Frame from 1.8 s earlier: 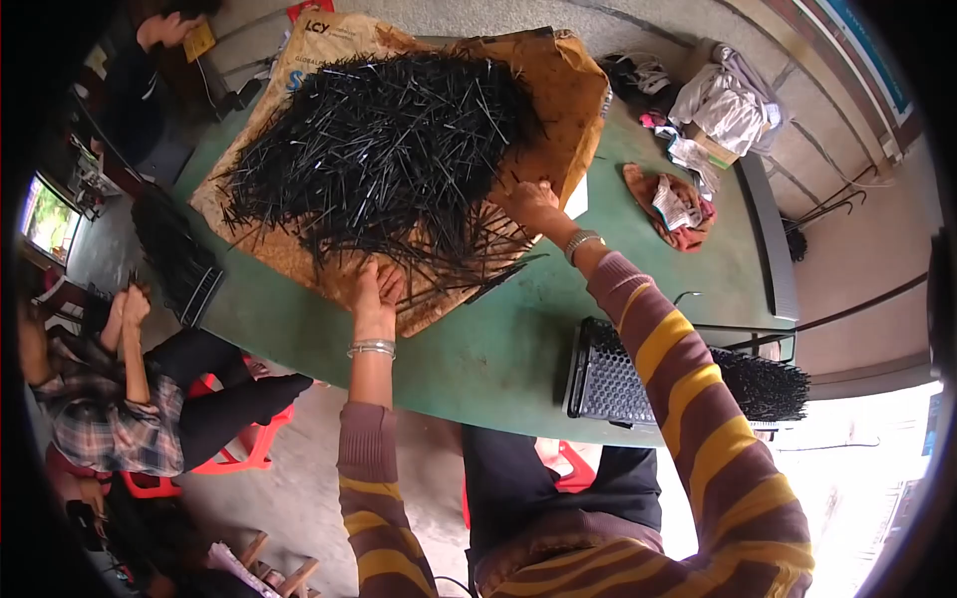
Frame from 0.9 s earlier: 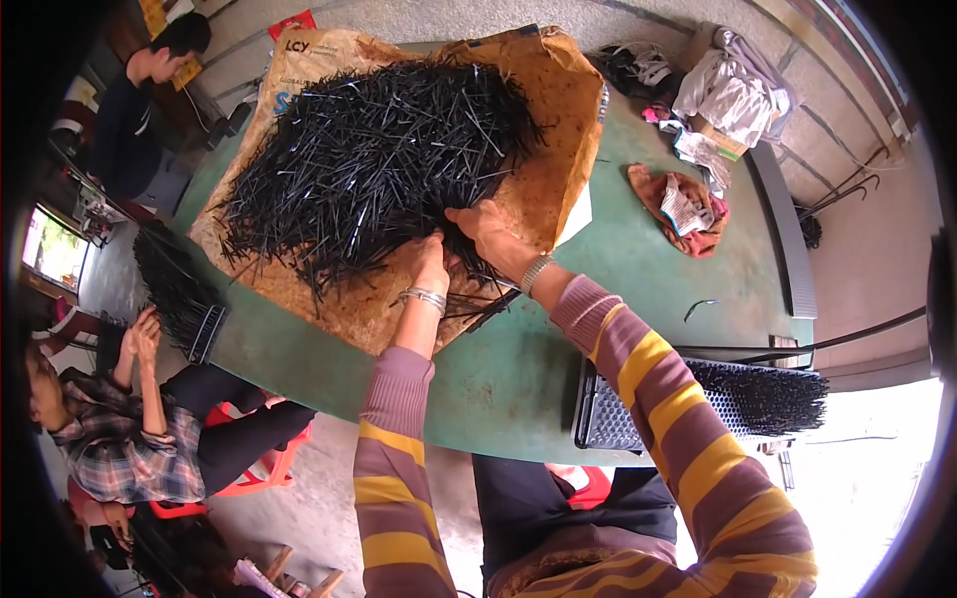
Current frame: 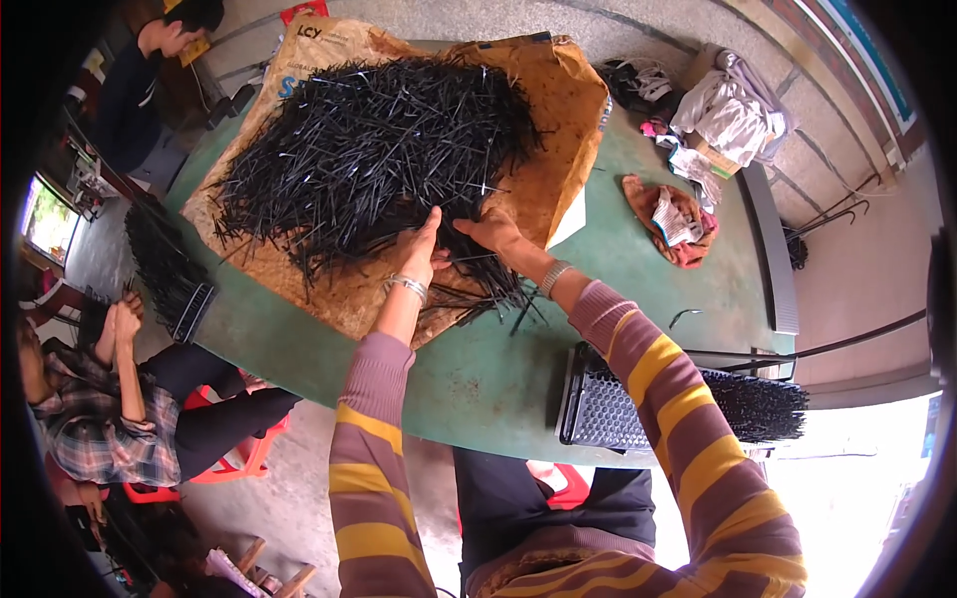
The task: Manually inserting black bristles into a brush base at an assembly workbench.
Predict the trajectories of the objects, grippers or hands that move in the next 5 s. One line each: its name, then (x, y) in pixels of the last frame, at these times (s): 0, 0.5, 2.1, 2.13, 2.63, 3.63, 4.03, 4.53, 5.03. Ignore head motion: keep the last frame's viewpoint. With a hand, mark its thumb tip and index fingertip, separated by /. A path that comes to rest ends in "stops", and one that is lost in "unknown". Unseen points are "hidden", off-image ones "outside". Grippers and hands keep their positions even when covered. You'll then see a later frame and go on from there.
bundle of black bristles: (462, 245) (453, 263) (468, 248) (470, 245) (466, 265) (479, 256) (471, 272) (466, 266) (447, 251)
left hand: (439, 206)/(433, 232) (439, 221)/(423, 235) (431, 191)/(439, 211) (429, 189)/(437, 209) (440, 215)/(455, 231) (494, 270)/(479, 258) (496, 273)/(474, 261) (487, 257)/(490, 257) (453, 260)/(451, 262)
right hand: (452, 221)/(468, 224) (448, 238)/(465, 229) (496, 277)/(513, 268) (506, 280)/(520, 270) (535, 243)/(540, 243) (447, 256)/(481, 201) (453, 209)/(462, 212) (491, 153)/(487, 179) (427, 272)/(476, 224)

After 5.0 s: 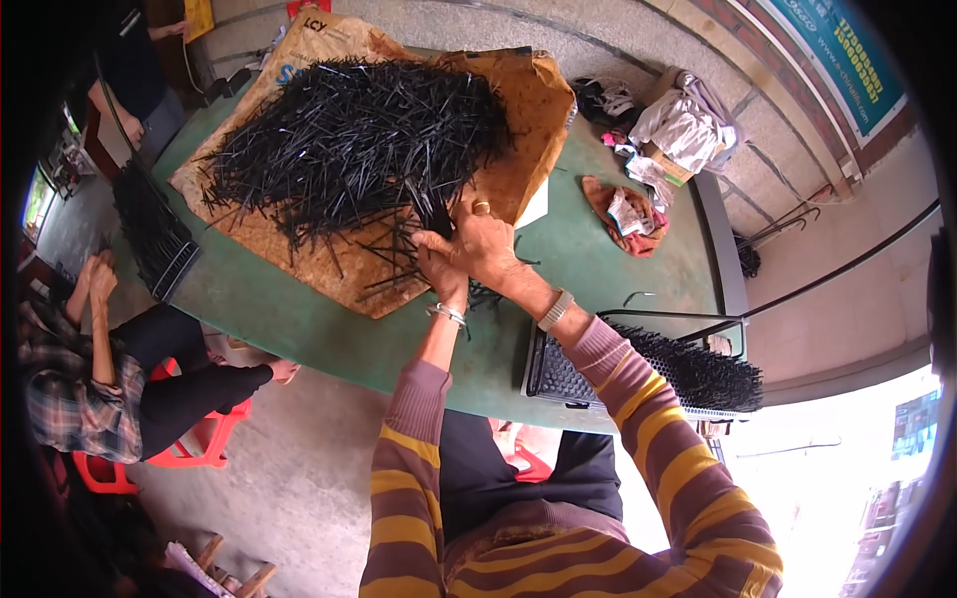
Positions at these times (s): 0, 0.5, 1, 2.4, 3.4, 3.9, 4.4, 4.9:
bundle of black bristles: (438, 221) (438, 217) (448, 206) (455, 229) (424, 245) (416, 269) (452, 256) (417, 247)
left hand: (440, 232)/(438, 235) (458, 232)/(441, 233) (464, 218)/(442, 223) (476, 203)/(479, 224) (443, 246)/(441, 254) (424, 236)/(425, 248) (436, 219)/(455, 220) (432, 221)/(432, 224)
right hand: (421, 234)/(467, 199) (447, 224)/(448, 238) (468, 199)/(469, 209) (511, 190)/(507, 198) (479, 310)/(488, 248) (489, 284)/(492, 267) (453, 229)/(463, 231) (422, 233)/(444, 206)

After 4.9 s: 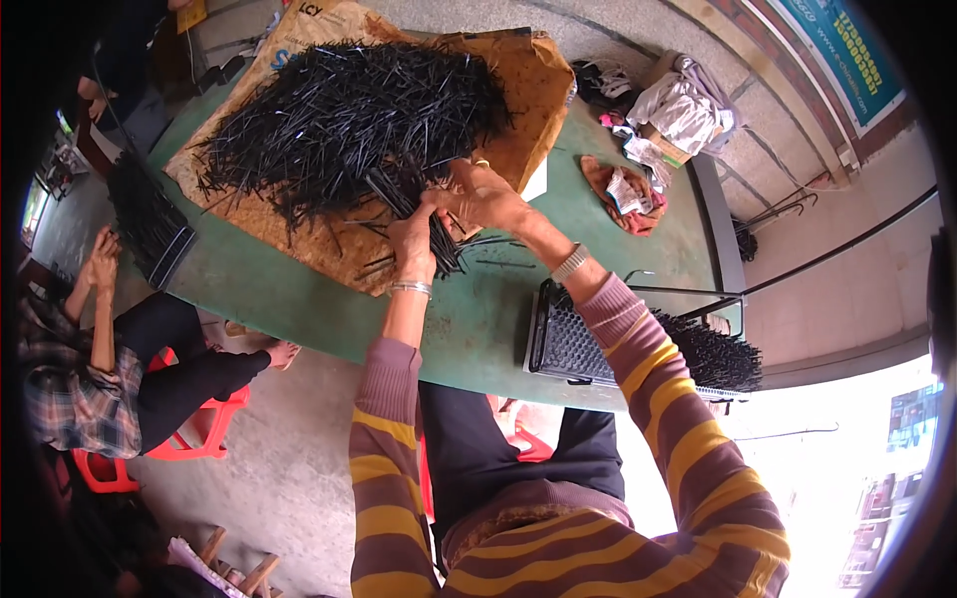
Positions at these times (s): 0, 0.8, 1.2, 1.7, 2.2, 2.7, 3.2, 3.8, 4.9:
bundle of black bristles: (420, 221) (479, 242) (482, 267) (472, 283) (473, 289) hidden hidden hidden (611, 386)
left hand: (435, 196)/(435, 199) (470, 255)/(471, 242) (494, 274)/(483, 256) (495, 284)/(475, 265) (501, 295)/(481, 284) (476, 298)/(466, 284) (440, 292)/(446, 274) (461, 263)/(487, 258) (633, 395)/(629, 395)
right hand: (426, 206)/(447, 181) (457, 233)/(466, 225) (475, 254)/(487, 231) (484, 257)/(471, 253) (481, 267)/(472, 257) (469, 286)/(462, 271) (476, 277)/(473, 264) (514, 286)/(515, 257) (645, 375)/(636, 373)

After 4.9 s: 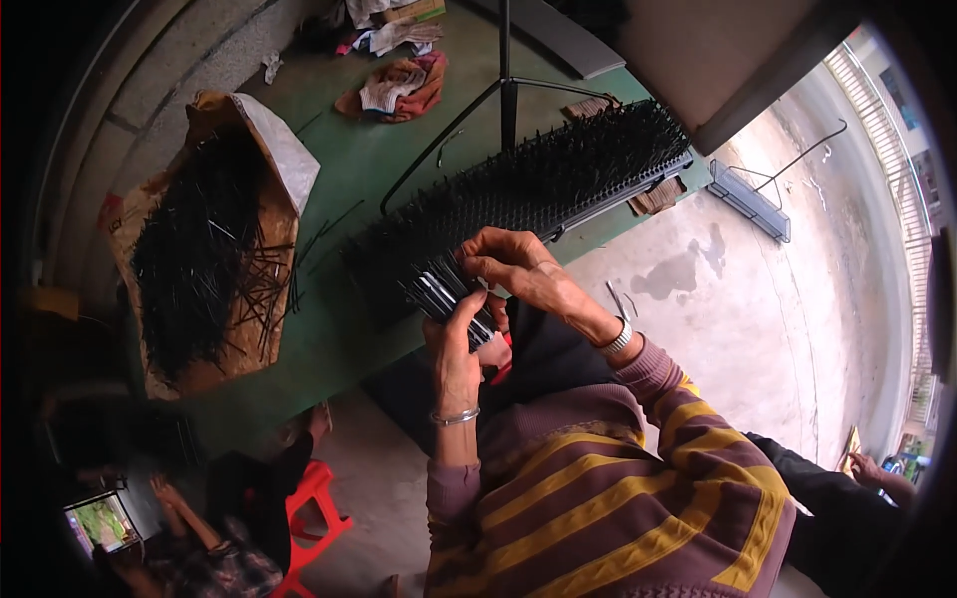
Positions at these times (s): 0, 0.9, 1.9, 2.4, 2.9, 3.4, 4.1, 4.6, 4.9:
bundle of black bristles: (449, 299) (474, 308) (419, 335) (422, 338) (416, 341) (416, 341) (414, 342) (411, 341) (410, 335)
left hand: (479, 288)/(486, 287) (501, 300)/(508, 297) (433, 315)/(441, 305) (430, 310)/(437, 309) (424, 316)/(436, 319) (427, 319)/(437, 325) (427, 320)/(440, 328) (419, 319)/(430, 318) (424, 314)/(426, 303)
right hand: (468, 264)/(465, 266) (495, 268)/(500, 269) (434, 247)/(432, 246) (362, 231)/(360, 226) (360, 231)/(359, 226) (359, 239)/(354, 235) (355, 248)/(352, 248) (364, 255)/(347, 241) (410, 299)/(401, 292)

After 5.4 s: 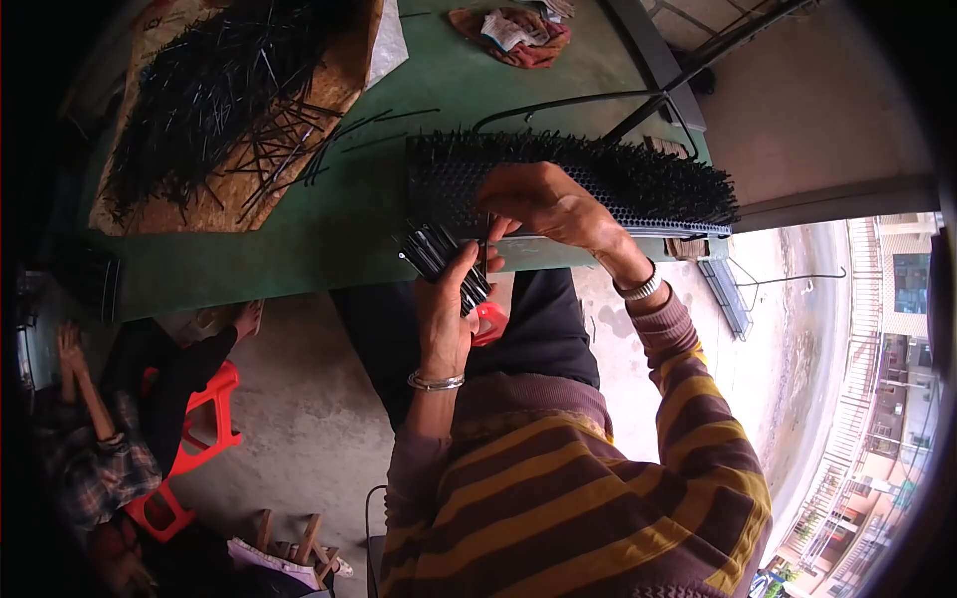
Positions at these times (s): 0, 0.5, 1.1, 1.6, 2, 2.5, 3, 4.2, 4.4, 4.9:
bundle of black bristles: (444, 263) (457, 263) (449, 262) (450, 262) (450, 263) (450, 260) (450, 260) (452, 258) (459, 259) (464, 259)
right hand: (488, 208)/(486, 210) (483, 135)/(482, 126) (487, 134)/(483, 129) (485, 132)/(480, 125) (474, 136)/(470, 130) (456, 134)/(451, 129) (458, 149)/(448, 142) (480, 209)/(475, 208) (486, 205)/(483, 204) (498, 138)/(496, 130)

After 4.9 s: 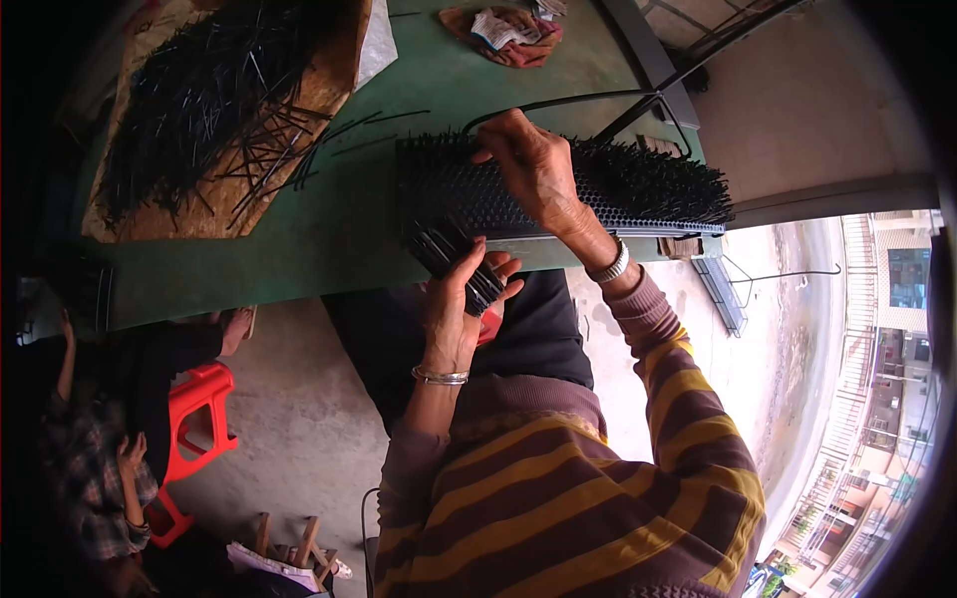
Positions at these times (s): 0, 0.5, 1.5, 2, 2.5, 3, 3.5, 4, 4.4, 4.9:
left hand: (478, 243)/(482, 238) (471, 243)/(481, 240) (492, 248)/(492, 241) (489, 245)/(489, 243) (473, 241)/(472, 241) (488, 246)/(491, 249) (488, 243)/(495, 258) (481, 245)/(487, 248) (483, 248)/(485, 258) (471, 241)/(480, 250)
right hand: (487, 139)/(485, 131) (471, 150)/(469, 141) (484, 230)/(477, 219) (488, 220)/(487, 215) (504, 200)/(502, 202) (507, 136)/(505, 132) (504, 137)/(504, 131) (498, 140)/(498, 136) (484, 149)/(483, 143) (489, 151)/(484, 142)

